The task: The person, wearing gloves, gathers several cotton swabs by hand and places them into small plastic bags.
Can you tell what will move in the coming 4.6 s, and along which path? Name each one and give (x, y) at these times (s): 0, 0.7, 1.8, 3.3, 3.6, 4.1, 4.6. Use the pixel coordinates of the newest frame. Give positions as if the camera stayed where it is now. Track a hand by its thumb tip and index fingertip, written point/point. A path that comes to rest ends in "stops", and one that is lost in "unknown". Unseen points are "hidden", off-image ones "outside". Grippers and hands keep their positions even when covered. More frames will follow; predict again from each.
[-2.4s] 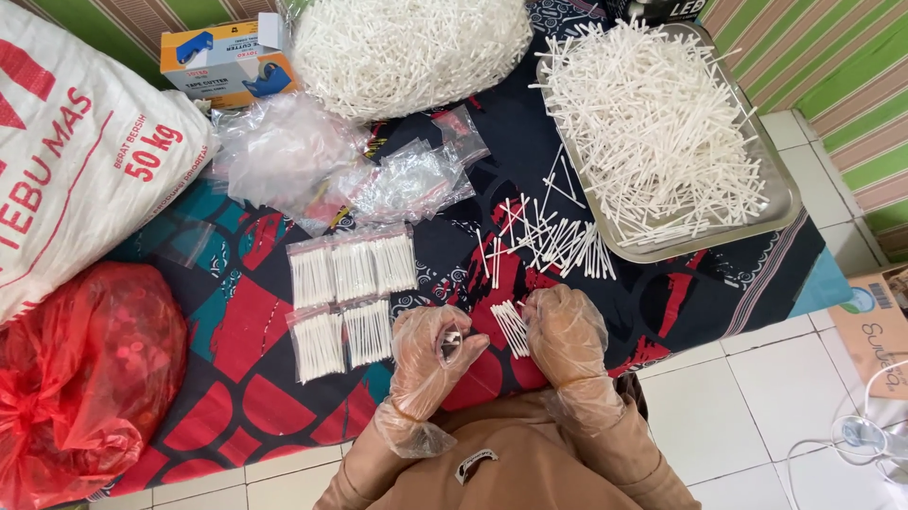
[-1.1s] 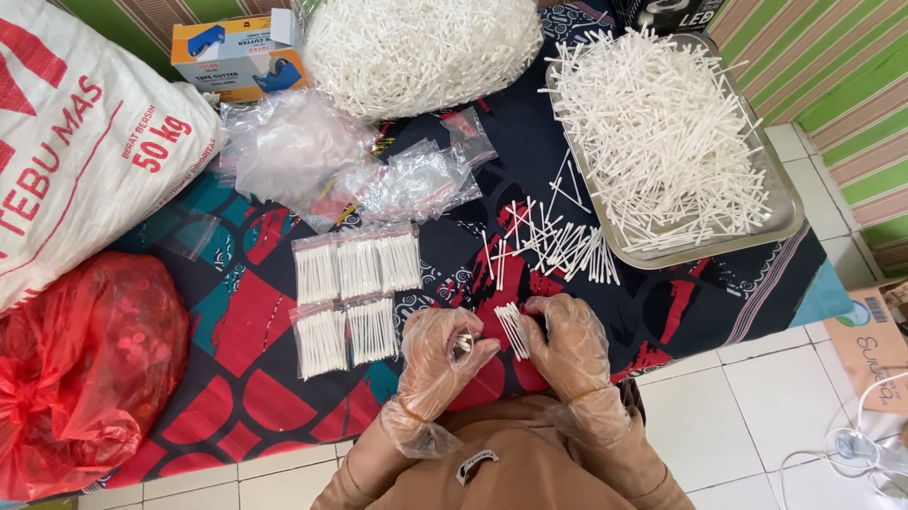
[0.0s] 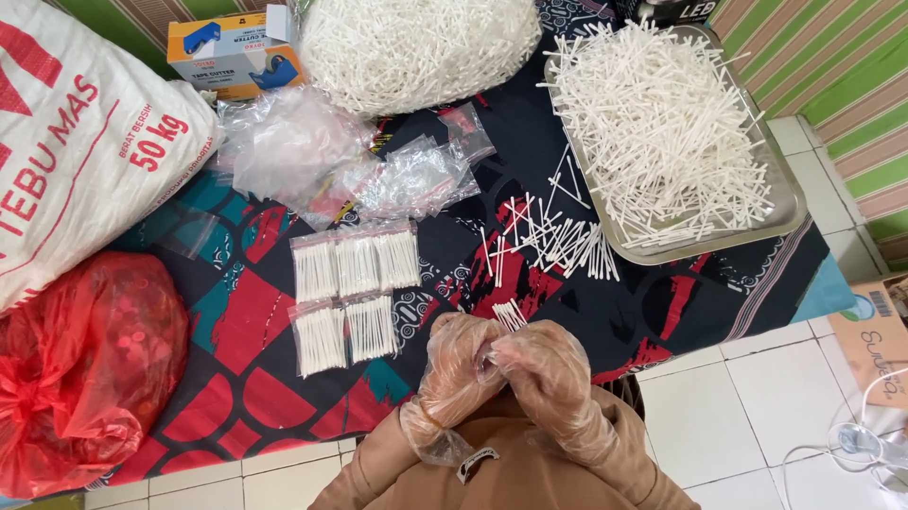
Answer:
small clear zip bag of cotton swabs: (487, 360) (475, 351) (491, 356) (479, 347) (490, 349) (483, 355) (473, 343)
white cotton swab: hidden (520, 320) (502, 354) hidden hidden hidden hidden
white cotton swab: hidden hidden (527, 317) (544, 296) (551, 339) hidden hidden
left hand: (515, 356)/(505, 344) (520, 353)/(493, 343) (522, 354)/(511, 349) (525, 350)/(497, 343) (528, 353)/(509, 344) (517, 348)/(512, 340) (510, 338)/(491, 328)
right hand: (495, 359)/(497, 352) (524, 322)/(528, 309) (511, 357)/(515, 350) (542, 315)/(548, 289) (558, 339)/(575, 317) (482, 358)/(491, 347) (513, 315)/(527, 308)

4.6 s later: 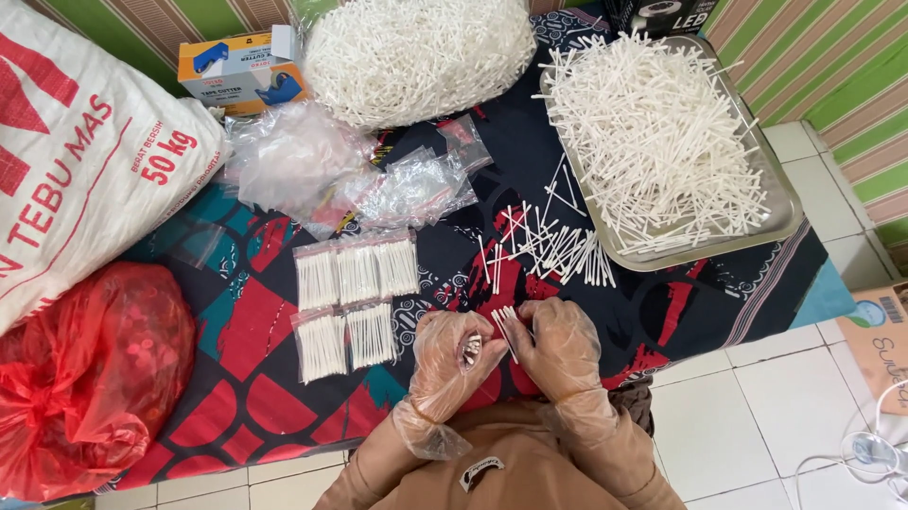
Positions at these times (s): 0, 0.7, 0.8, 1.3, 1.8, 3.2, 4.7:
small clear zip bag of cotton swabs: (471, 350) (484, 354) (487, 352) (479, 363) (467, 345) (500, 353) (485, 351)
white cotton swab: (516, 323) (553, 304) (541, 337) hidden hidden hidden hidden
white cotton swab: hidden hidden hidden hidden hidden (525, 317) (536, 344)
left hand: (508, 345)/(489, 335) (526, 351)/(502, 348) (525, 350)/(505, 346) (509, 356)/(506, 340) (508, 337)/(489, 329) (525, 350)/(518, 345) (524, 348)/(506, 348)
right hand: (513, 321)/(527, 314) (549, 313)/(557, 288) (549, 335)/(568, 323) (484, 362)/(482, 349) (515, 319)/(521, 317) (517, 354)/(523, 353) (543, 349)/(567, 334)

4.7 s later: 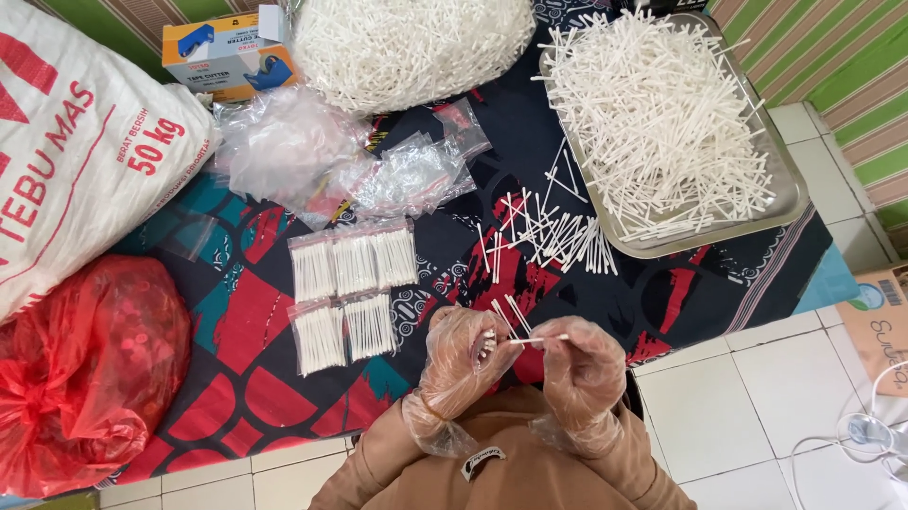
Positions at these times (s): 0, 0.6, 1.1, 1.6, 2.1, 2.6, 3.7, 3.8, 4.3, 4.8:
small clear zip bag of cotton swabs: (484, 347) (473, 343) (472, 341) (476, 344) (474, 357) (459, 339) (471, 343) (466, 341) (465, 340) (475, 341)
white cotton swab: (521, 316) (516, 312) (513, 310) (545, 321) hidden hidden hidden hidden hidden hidden
white cotton swab: hidden hidden hidden (500, 313) (500, 313) (500, 313) (500, 313) (500, 313) (508, 300) (534, 322)
left hand: (523, 344)/(505, 344) (514, 340)/(498, 336) (508, 338)/(491, 331) (514, 340)/(496, 332) (508, 349)/(498, 328) (500, 334)/(479, 327) (499, 342)/(489, 330) (505, 338)/(485, 333) (500, 333)/(488, 328) (513, 339)/(499, 330)
right hand: (544, 345)/(568, 330) (509, 319)/(504, 306) (513, 309)/(523, 312) (545, 311)/(551, 296) (480, 353)/(481, 345) (506, 313)/(517, 308) (487, 338)/(483, 320) (514, 306)/(508, 293) (518, 299)/(519, 294) (547, 308)/(551, 287)

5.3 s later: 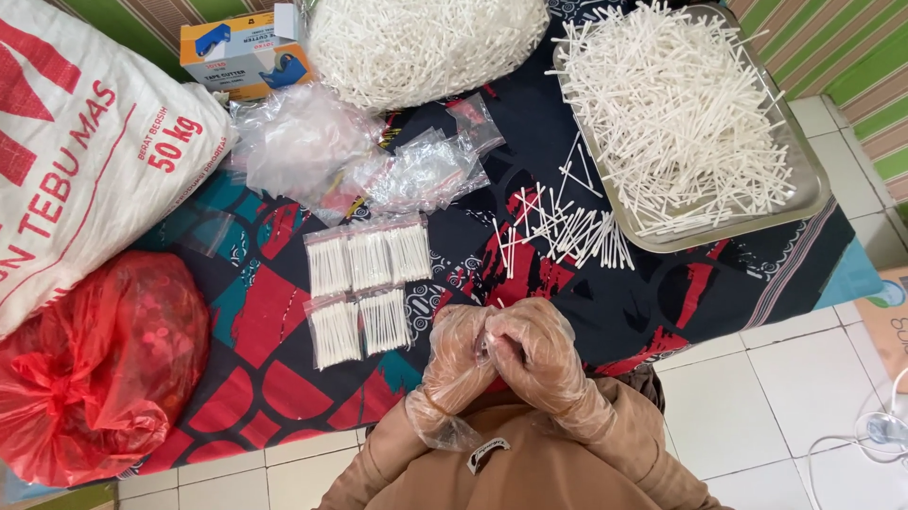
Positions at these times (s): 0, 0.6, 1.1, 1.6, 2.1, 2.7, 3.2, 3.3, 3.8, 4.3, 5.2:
small clear zip bag of cotton swabs: (482, 344) (478, 349) (480, 341) (469, 332) (471, 335) (477, 350) (467, 353) (475, 354) (494, 315) stops
left hand: (499, 325)/(508, 305) (505, 331)/(501, 331) (505, 341)/(502, 331) (504, 327)/(491, 323) (502, 329)/(492, 326) (508, 345)/(502, 331) (500, 373)/(508, 345) (510, 376)/(514, 324) (505, 330)/(503, 336) (507, 329)/(499, 328) (511, 338)/(510, 334)
right hand: (491, 333)/(487, 325) (482, 342)/(485, 332) (492, 343)/(490, 328) (527, 318)/(530, 316) (506, 309)/(510, 309) (475, 339)/(476, 331) (488, 363)/(480, 333) (485, 365)/(470, 333) (502, 332)/(504, 325) (500, 323)/(500, 315) (501, 318)/(502, 309)

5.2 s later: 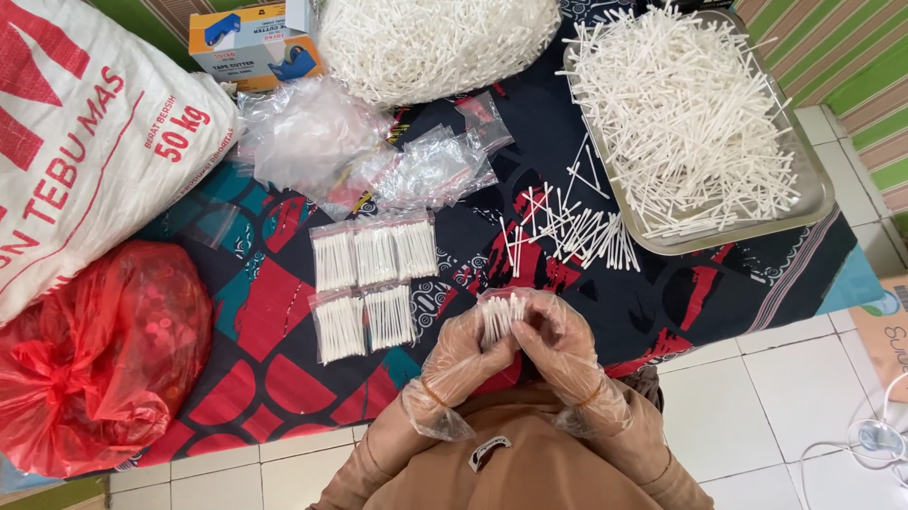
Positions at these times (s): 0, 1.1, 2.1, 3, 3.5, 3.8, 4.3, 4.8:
small clear zip bag of cotton swabs: (501, 319) (510, 322) (507, 339) (510, 350) (518, 352) (526, 343) (525, 348) (512, 331)
left hand: (516, 337)/(516, 333) (514, 324)/(522, 323) (508, 324)/(508, 318) (512, 329)/(517, 325) (520, 331)/(526, 332) (522, 327)/(527, 331) (522, 333)/(522, 337) (514, 318)/(510, 327)
right hand: (506, 317)/(508, 308) (511, 323)/(516, 319) (519, 323)/(516, 316) (537, 331)/(533, 323) (539, 336)/(535, 336) (543, 324)/(542, 320) (530, 326)/(530, 327) (503, 346)/(496, 320)

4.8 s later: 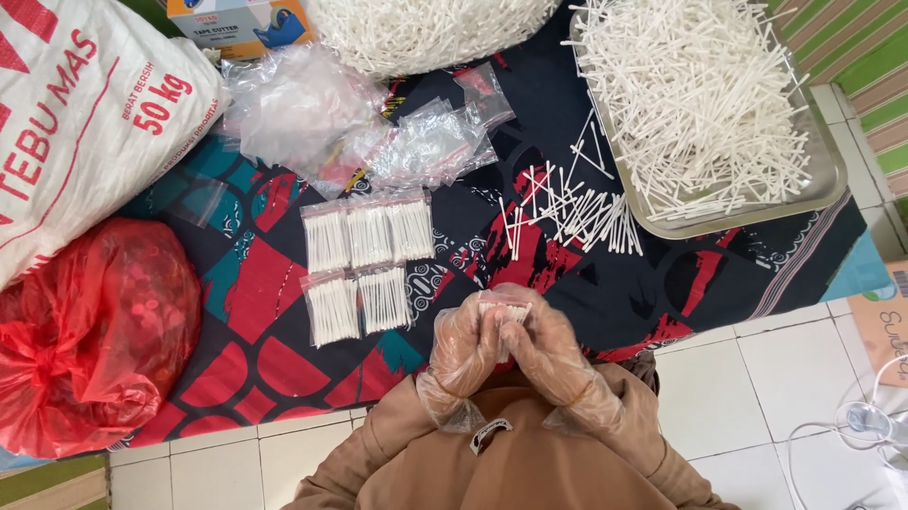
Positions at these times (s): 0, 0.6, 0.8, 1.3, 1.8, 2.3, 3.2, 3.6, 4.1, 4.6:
small clear zip bag of cotton swabs: (505, 312) (457, 299) (412, 293) (384, 298) (383, 298) (383, 298) (383, 298) (383, 298) (383, 298) hidden
left hand: (508, 299)/(504, 308) (463, 288)/(457, 285) (404, 286)/(385, 278) (337, 284)/(313, 263) (350, 250)/(322, 224) (317, 245)/(307, 226) (358, 258)/(343, 233) (355, 277)/(327, 236) (374, 343)/(319, 268) (431, 287)/(397, 241)
right hand: (496, 328)/(489, 301) (450, 282)/(443, 283) (404, 281)/(402, 271) (389, 285)/(391, 241) (356, 254)/(345, 233) (352, 254)/(344, 232) (373, 263)/(356, 234) (384, 258)/(369, 227) (402, 330)/(382, 286) (423, 298)/(423, 263)

